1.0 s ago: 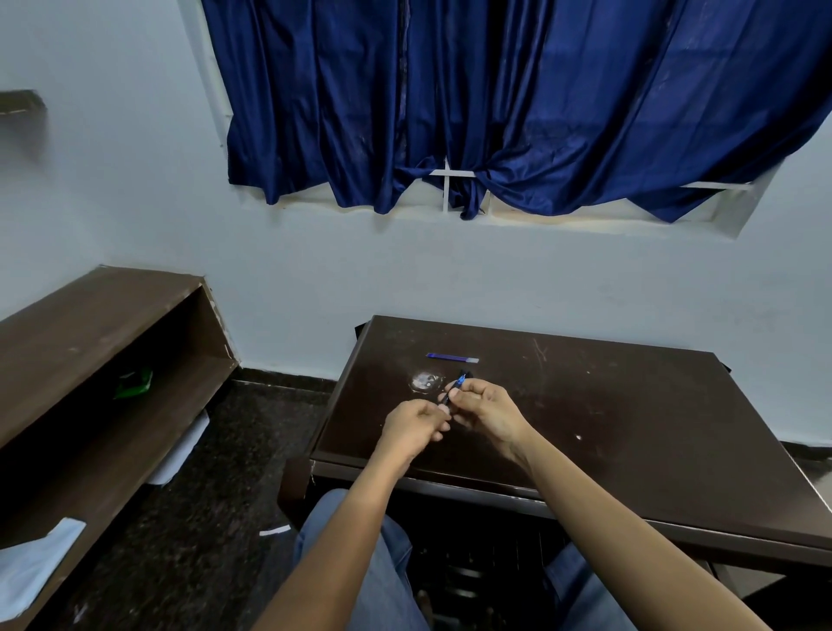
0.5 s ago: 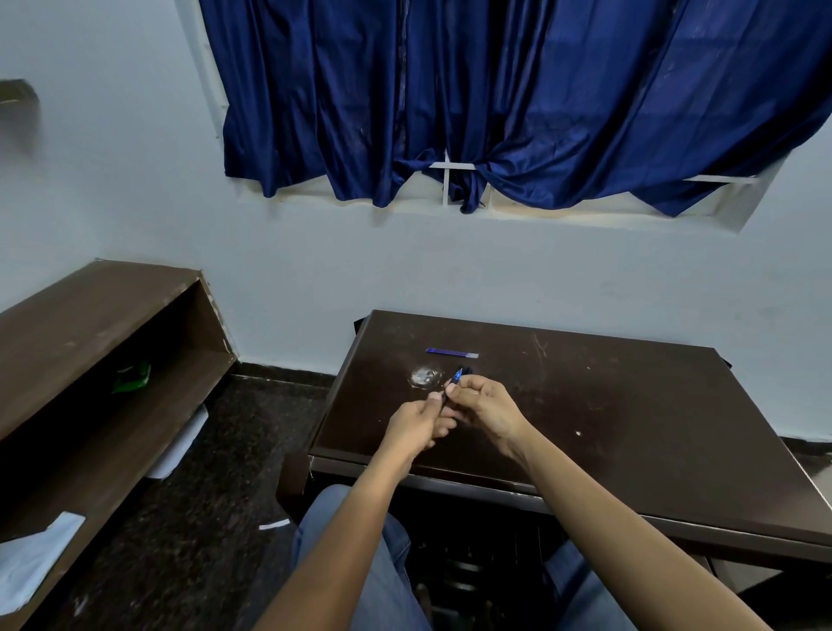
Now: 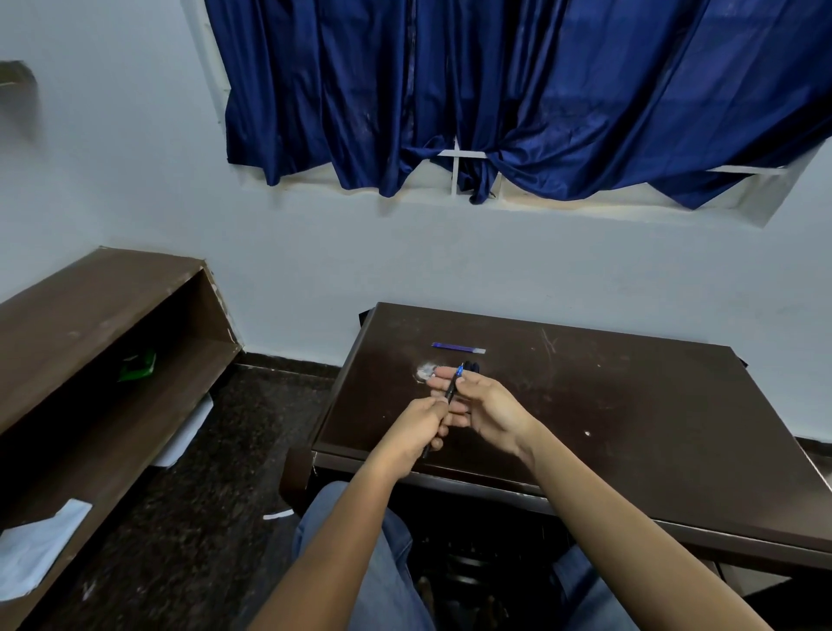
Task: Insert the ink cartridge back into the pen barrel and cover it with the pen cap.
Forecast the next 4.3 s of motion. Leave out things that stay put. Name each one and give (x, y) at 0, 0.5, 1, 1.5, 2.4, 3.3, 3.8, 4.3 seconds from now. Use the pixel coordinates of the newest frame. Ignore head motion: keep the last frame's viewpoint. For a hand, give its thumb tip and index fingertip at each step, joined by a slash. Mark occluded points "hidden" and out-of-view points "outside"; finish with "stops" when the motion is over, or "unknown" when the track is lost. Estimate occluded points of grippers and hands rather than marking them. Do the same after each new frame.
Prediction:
dark pen barrel with blue tip: (445, 406) (441, 402) (430, 399) (406, 409) (413, 400) (429, 397) (451, 377) (459, 372)
dark pen cap: hidden hidden hidden hidden (431, 389) (440, 387) (452, 369) (460, 366)
left hand: (447, 400)/(467, 409) (446, 399)/(453, 406) (427, 402)/(428, 409) (402, 418)/(414, 425) (406, 404)/(416, 415) (428, 403)/(428, 406) (455, 381)/(447, 381) (460, 375)/(453, 372)
right hand: (455, 382)/(434, 376) (449, 385)/(434, 373) (435, 395)/(431, 387) (441, 402)/(449, 389) (439, 382)/(425, 384) (455, 381)/(456, 373) (472, 390)/(480, 370) (473, 388)/(480, 371)

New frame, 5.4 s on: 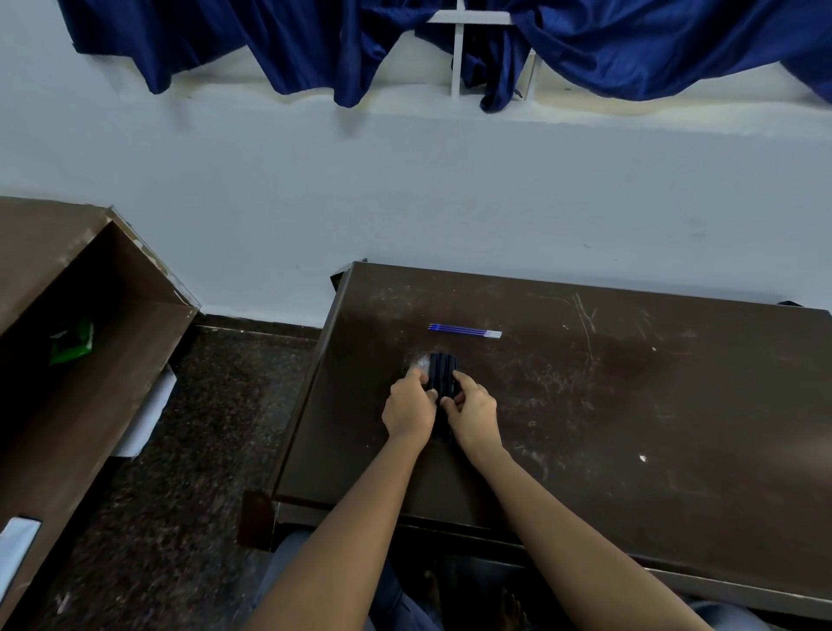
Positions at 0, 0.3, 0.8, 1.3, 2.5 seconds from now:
bunch of blue ink cartridges: (465, 330) (465, 330) (465, 330) (464, 329) (524, 396)
left hand: (431, 387)/(425, 375) (432, 386)/(424, 373) (430, 379)/(424, 374) (427, 362)/(427, 359) (516, 401)/(513, 382)
right hand: (448, 398)/(458, 367) (449, 397)/(458, 366) (454, 388)/(462, 366) (487, 331)/(476, 310) (539, 413)/(529, 409)

